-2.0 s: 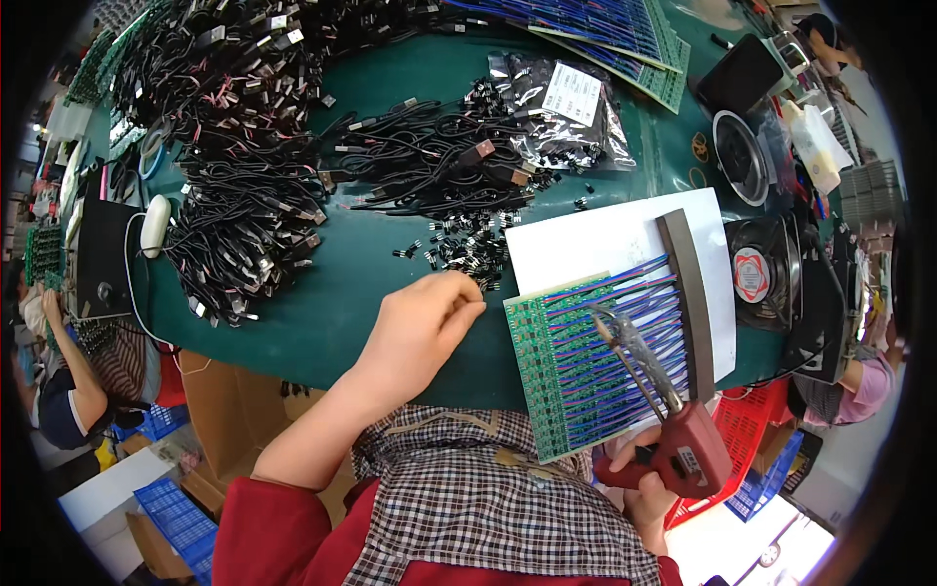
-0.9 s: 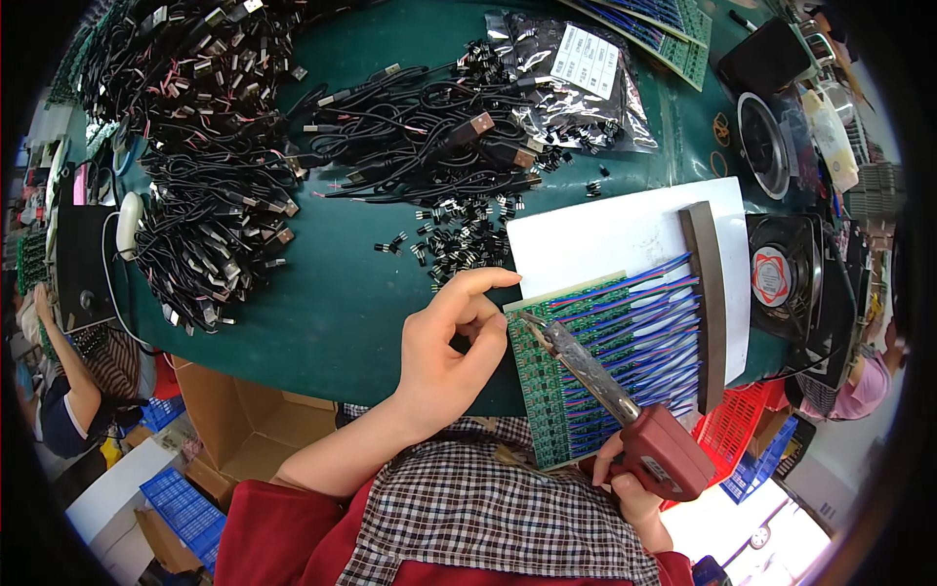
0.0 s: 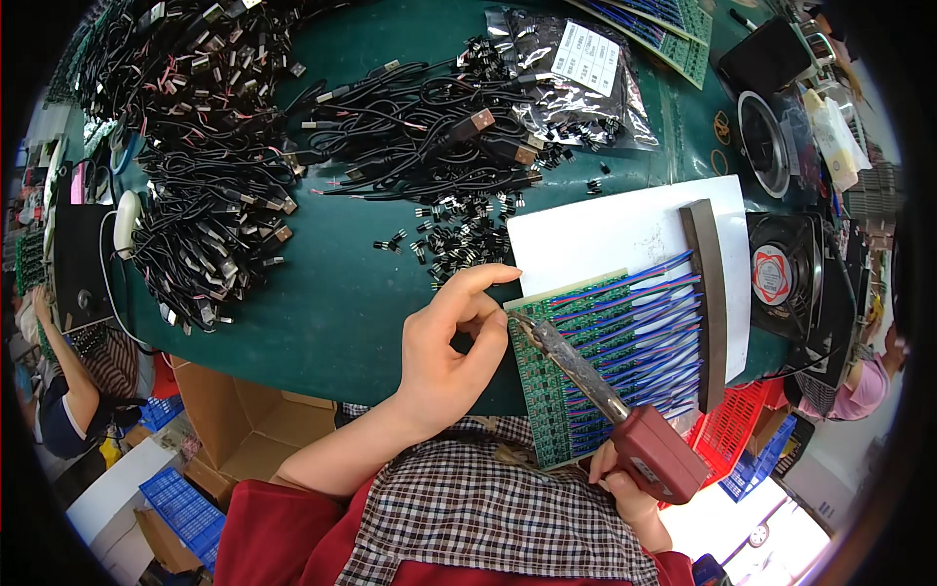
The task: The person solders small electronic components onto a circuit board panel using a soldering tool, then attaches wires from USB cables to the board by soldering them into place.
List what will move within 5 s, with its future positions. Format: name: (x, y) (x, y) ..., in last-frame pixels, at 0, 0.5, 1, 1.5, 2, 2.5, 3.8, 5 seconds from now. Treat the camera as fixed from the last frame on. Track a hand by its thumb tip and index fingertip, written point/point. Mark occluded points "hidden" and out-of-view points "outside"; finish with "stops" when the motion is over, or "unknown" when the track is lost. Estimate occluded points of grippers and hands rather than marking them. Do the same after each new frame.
red soldering gun: (635, 426) (642, 430) (632, 430) (651, 436) (647, 440) (648, 441) (633, 435) (625, 436)
small black three-pin component: hidden hidden hidden hidden (445, 285) (474, 323) (508, 328) (506, 326)
left hand: (496, 318)/(508, 270) (494, 319)/(507, 272) (495, 319)/(506, 270) (494, 316)/(495, 262) (439, 298)/(430, 280) (459, 324)/(460, 307) (501, 328)/(488, 301) (496, 326)/(486, 298)
right hand: (596, 486)/(607, 431) (594, 488)/(608, 432) (583, 484)/(601, 443) (609, 490)/(622, 433) (607, 495)/(623, 438) (614, 494)/(612, 443) (591, 487)/(598, 457) (575, 481)/(597, 441)

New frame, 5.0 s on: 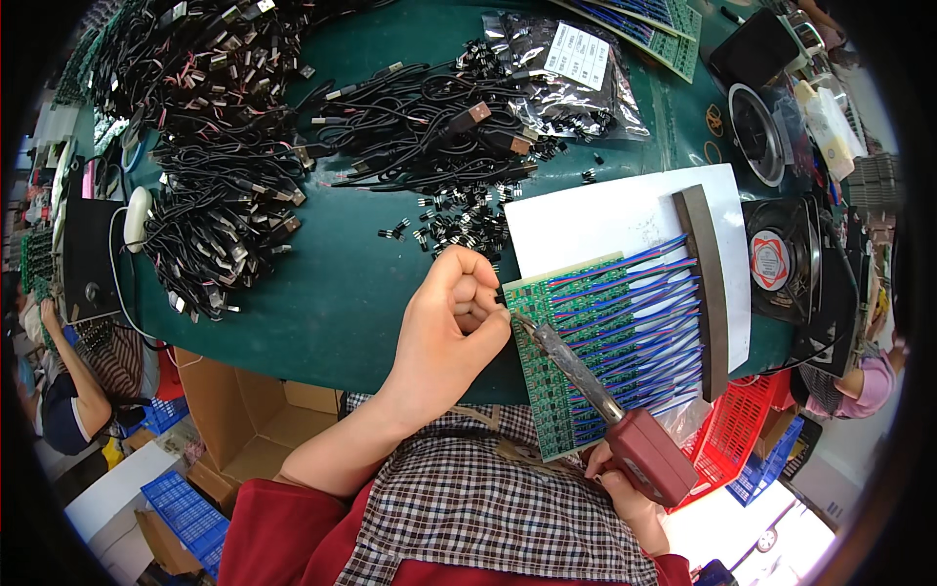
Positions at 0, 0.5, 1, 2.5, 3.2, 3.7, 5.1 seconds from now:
red soldering gun: (630, 431) (750, 480) (781, 463) (635, 441) (628, 443) (627, 439) (644, 448)
left hand: (498, 314)/(488, 285) (474, 308)/(471, 272) (391, 258)/(379, 215) (506, 329)/(502, 309) (505, 329)/(500, 313) (505, 328)/(498, 315) (505, 346)/(504, 337)
right hand: (580, 478)/(602, 436) (704, 506)/(718, 463) (768, 446)/(774, 425) (584, 478)/(592, 455) (580, 481)/(594, 452) (583, 477)/(595, 456) (602, 489)/(607, 446)

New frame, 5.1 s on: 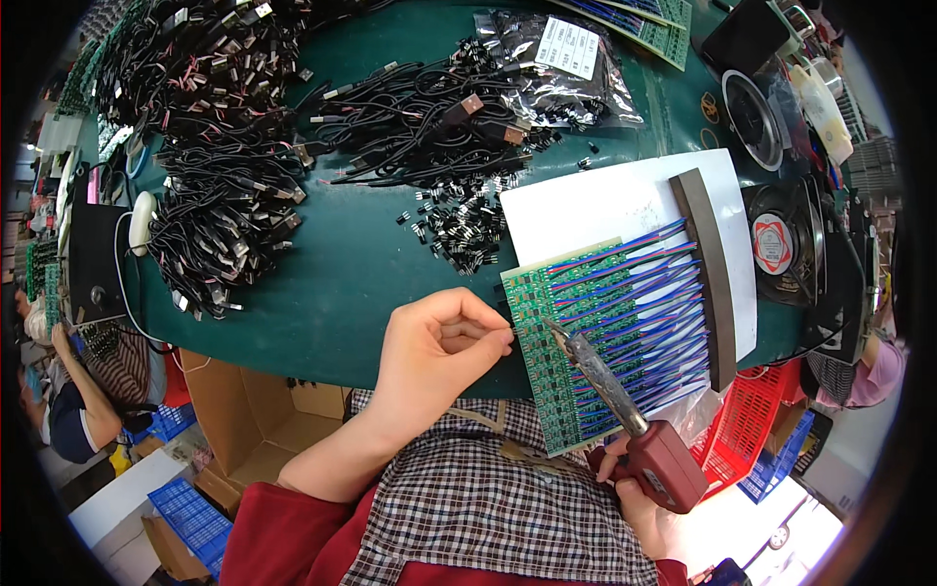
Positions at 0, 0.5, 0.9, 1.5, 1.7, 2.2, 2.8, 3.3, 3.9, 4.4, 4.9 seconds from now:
small black three-pin component: hidden hidden hidden hidden hidden hidden hidden (429, 261) (518, 349) stops
left hand: (505, 337)/(503, 328) (511, 337)/(505, 300) (508, 337)/(503, 300) (509, 336)/(505, 302) (509, 336)/(505, 302) (509, 335)/(505, 302) (485, 307)/(475, 263) (424, 254)/(424, 249) (513, 346)/(506, 321) stops
right hand: (609, 484)/(614, 441) (603, 487)/(603, 453) (604, 480)/(598, 471) (593, 483)/(601, 466) (592, 485)/(601, 468) (588, 484)/(601, 457) (625, 491)/(631, 441) (615, 491)/(629, 440) (610, 494)/(612, 453) (608, 493)/(604, 460) (597, 491)/(607, 456)

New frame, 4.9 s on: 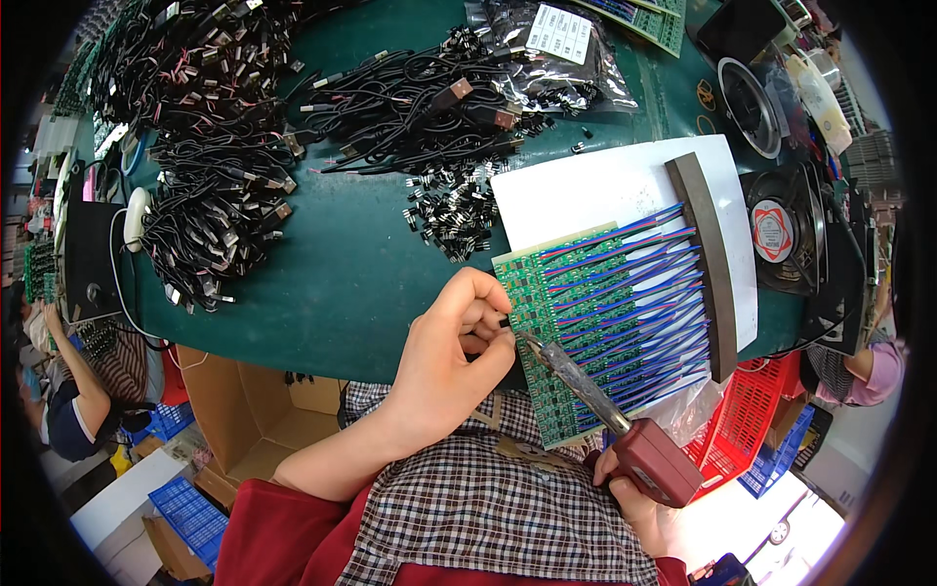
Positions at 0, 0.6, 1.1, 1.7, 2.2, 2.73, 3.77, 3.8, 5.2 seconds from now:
red soldering gun: (635, 439) (637, 443) (656, 442) (659, 437) (660, 435) (650, 441) (639, 442) stops
small black three-pin component: hidden hidden hidden (417, 223) (489, 361) (515, 351) stops
left hand: (508, 337)/(503, 310) (509, 338)/(504, 311) (508, 336)/(502, 310) (403, 235)/(403, 218) (477, 358)/(481, 335) (509, 351)/(500, 329) stops
right hand: (596, 486)/(606, 450) (591, 495)/(600, 456) (608, 491)/(622, 447) (616, 494)/(630, 437) (610, 486)/(632, 433) (623, 494)/(620, 445) (599, 494)/(604, 465) (600, 494)/(605, 465) (592, 485)/(603, 463)

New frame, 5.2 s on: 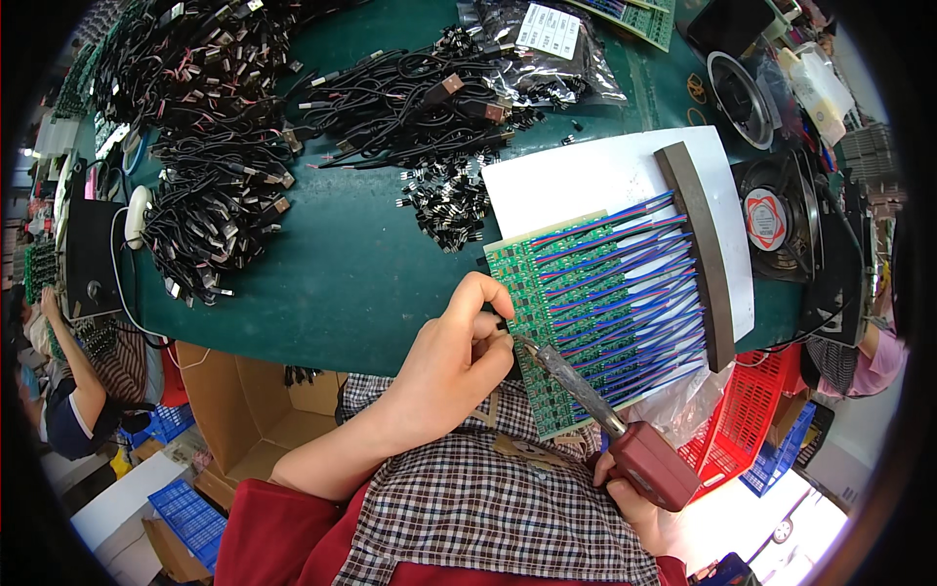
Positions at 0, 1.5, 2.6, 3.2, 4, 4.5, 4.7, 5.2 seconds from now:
red soldering gun: (632, 441) (661, 431) (638, 446) (636, 449) (656, 440) (657, 441) (658, 442) (652, 447)
small black three-pin component: hidden (443, 340) (515, 354) stops
small black three-pin component: hidden hidden hidden hidden (423, 241) (437, 306) (506, 382) (513, 366)
left hand: (503, 344)/(497, 316) (421, 320)/(424, 312) (506, 356)/(483, 323) (507, 354)/(484, 323) (411, 249)/(409, 236) (431, 292)/(429, 295) (495, 382)/(503, 374) (511, 366)/(489, 336)
right hand: (591, 480)/(602, 458) (620, 489)/(634, 432) (605, 496)/(607, 458) (606, 497)/(609, 458) (623, 493)/(630, 440) (627, 493)/(629, 443) (630, 497)/(629, 445) (629, 498)/(621, 453)

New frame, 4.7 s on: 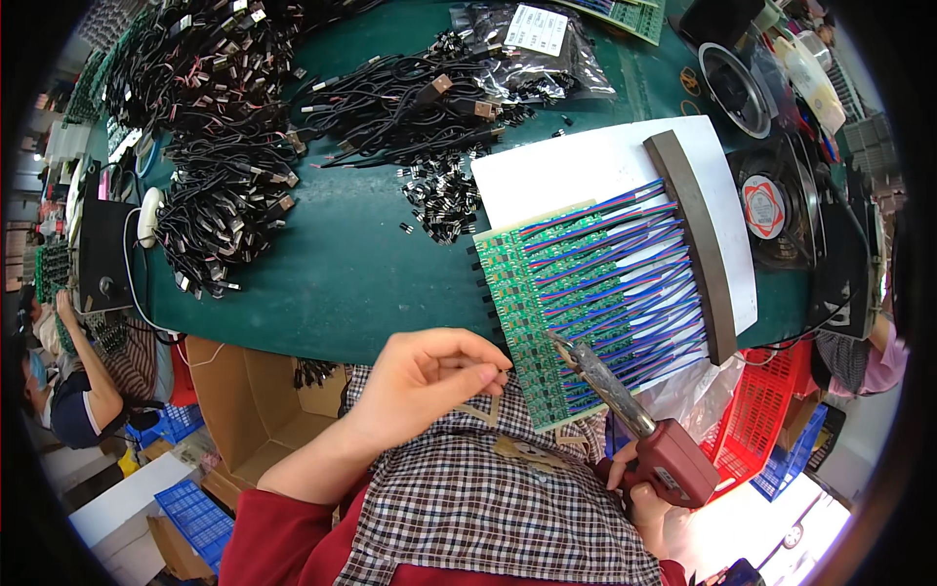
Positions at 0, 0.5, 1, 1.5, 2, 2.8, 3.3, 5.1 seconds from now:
red soldering gun: (660, 439) (653, 444) (642, 448) (638, 448) (644, 451) (653, 446) (655, 452) (645, 458)
small black three-pin component: (501, 372) (510, 357) stops
small black three-pin component: (406, 227) (406, 227) (406, 227) (406, 227) (406, 227) (410, 221) (513, 378) (516, 369)
left hand: (490, 371)/(498, 364) (507, 357)/(485, 326) (504, 357)/(484, 326) (507, 356)/(485, 327) (507, 356)/(486, 328) (405, 236)/(403, 226) (506, 378)/(503, 361) (513, 368)/(492, 348)
right hand: (630, 495)/(631, 443) (628, 497)/(622, 452) (618, 497)/(610, 463) (608, 498)/(610, 459) (615, 502)/(614, 460) (618, 497)/(624, 458) (625, 502)/(625, 461) (610, 505)/(620, 464)

